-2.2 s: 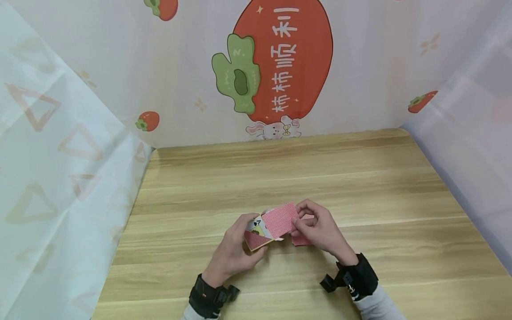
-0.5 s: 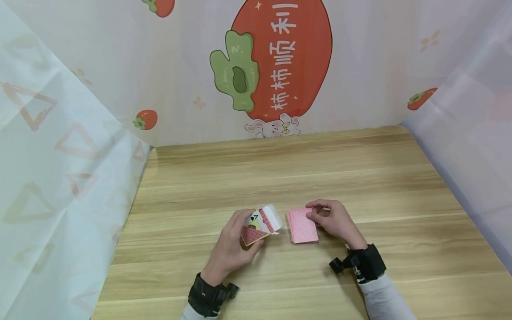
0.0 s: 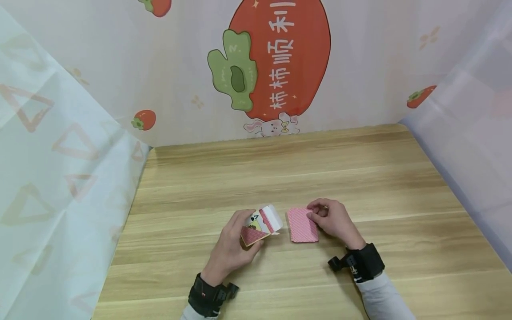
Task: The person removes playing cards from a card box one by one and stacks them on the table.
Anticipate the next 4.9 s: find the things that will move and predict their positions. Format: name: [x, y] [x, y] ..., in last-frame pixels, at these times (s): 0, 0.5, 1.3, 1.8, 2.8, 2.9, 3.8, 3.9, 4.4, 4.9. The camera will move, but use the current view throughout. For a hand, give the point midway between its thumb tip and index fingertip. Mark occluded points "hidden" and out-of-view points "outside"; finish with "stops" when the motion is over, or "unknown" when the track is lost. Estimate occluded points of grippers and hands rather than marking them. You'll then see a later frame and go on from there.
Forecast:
red-backed playing card: hidden hidden hidden hidden [280, 219] [282, 217] [305, 214] [304, 215] [302, 224] [302, 225]
left hand: [256, 228] [258, 231] [264, 235] [265, 235] [261, 232] stops
right hand: [305, 213] [297, 211] [274, 231] [276, 233] [288, 221] [291, 217] [309, 202] [307, 203] [304, 212] [305, 211]

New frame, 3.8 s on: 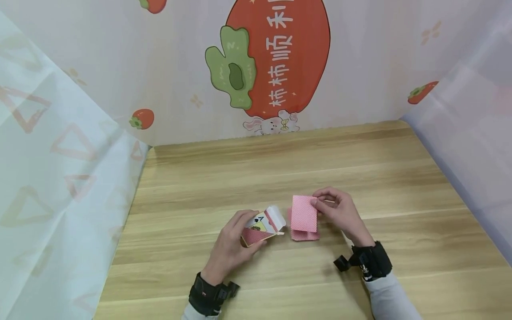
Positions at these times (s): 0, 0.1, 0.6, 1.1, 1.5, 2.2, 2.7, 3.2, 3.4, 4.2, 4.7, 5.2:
red-backed playing card: [304, 213] [303, 215] [302, 223] [302, 224] [301, 232] [301, 232] [301, 232] [301, 232] [301, 232] [301, 232] hidden hidden
red-backed playing card: hidden hidden hidden hidden hidden hidden [275, 226] [279, 221] [282, 216] [301, 209] [301, 221] [301, 222]
right hand: [309, 201] [307, 202] [305, 210] [305, 209] [297, 210] [275, 233] [275, 232] [288, 221] [292, 216] [309, 200] [305, 209] [305, 211]

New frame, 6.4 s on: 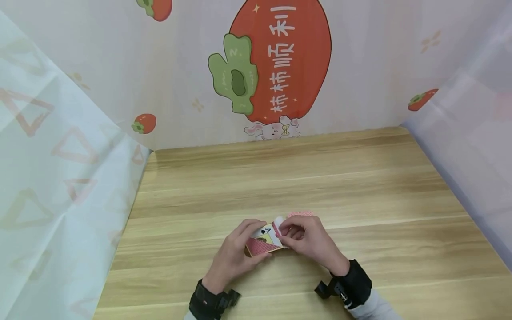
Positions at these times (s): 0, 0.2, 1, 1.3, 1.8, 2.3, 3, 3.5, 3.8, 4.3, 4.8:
red-backed playing card: hidden hidden [279, 227] [281, 226] [284, 217] [297, 213] [302, 227] [302, 228] [299, 224] stops
right hand: [276, 238] [276, 239] [277, 237] [281, 233] [292, 218] [304, 209] [304, 214] [306, 216] [306, 213] [288, 222] [277, 238]

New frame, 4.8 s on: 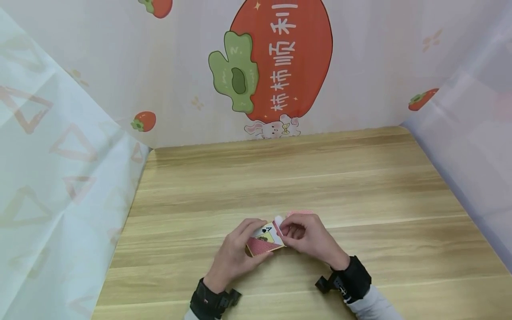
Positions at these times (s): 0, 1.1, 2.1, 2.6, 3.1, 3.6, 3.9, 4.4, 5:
red-backed playing card: hidden [283, 220] [305, 221] [305, 227] [304, 234] stops
right hand: [277, 237] [288, 221] [304, 210] [305, 215] [306, 215] [297, 217] [274, 234] stops

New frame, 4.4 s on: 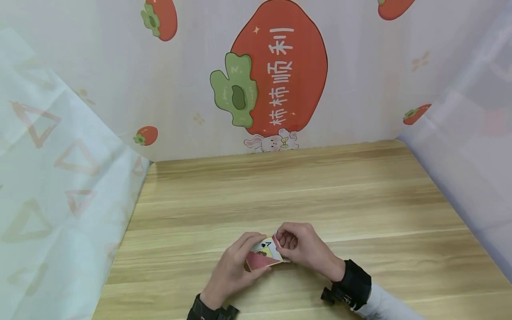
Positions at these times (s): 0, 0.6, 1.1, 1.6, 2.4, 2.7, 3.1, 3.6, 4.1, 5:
playing card box: [263, 252] [262, 251] [258, 246] [258, 242] [259, 242] [259, 242] [260, 243] [260, 246] [262, 250] [259, 246]
red-backed playing card: hidden [278, 238] [280, 228] [293, 221] [303, 238] [303, 240] [302, 241] [301, 248] stops
left hand: [265, 254] [263, 252] [259, 246] [258, 244] [258, 244] [258, 245] [259, 246] [260, 248] [264, 251] [260, 246]
right hand: [273, 248] [274, 246] [284, 225] [299, 213] [302, 227] [301, 228] [301, 228] [284, 231] [272, 244] [278, 234]

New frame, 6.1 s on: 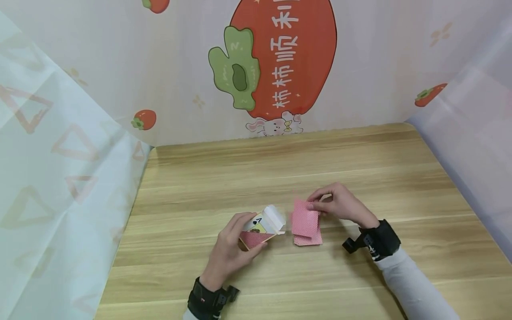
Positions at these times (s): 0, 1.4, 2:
playing card box: [259, 229] [270, 231] [267, 215]
red-backed playing card: [305, 218] [307, 241] [307, 241]
left hand: [257, 231] [267, 226] [265, 212]
right hand: [305, 207] [278, 223] [278, 225]

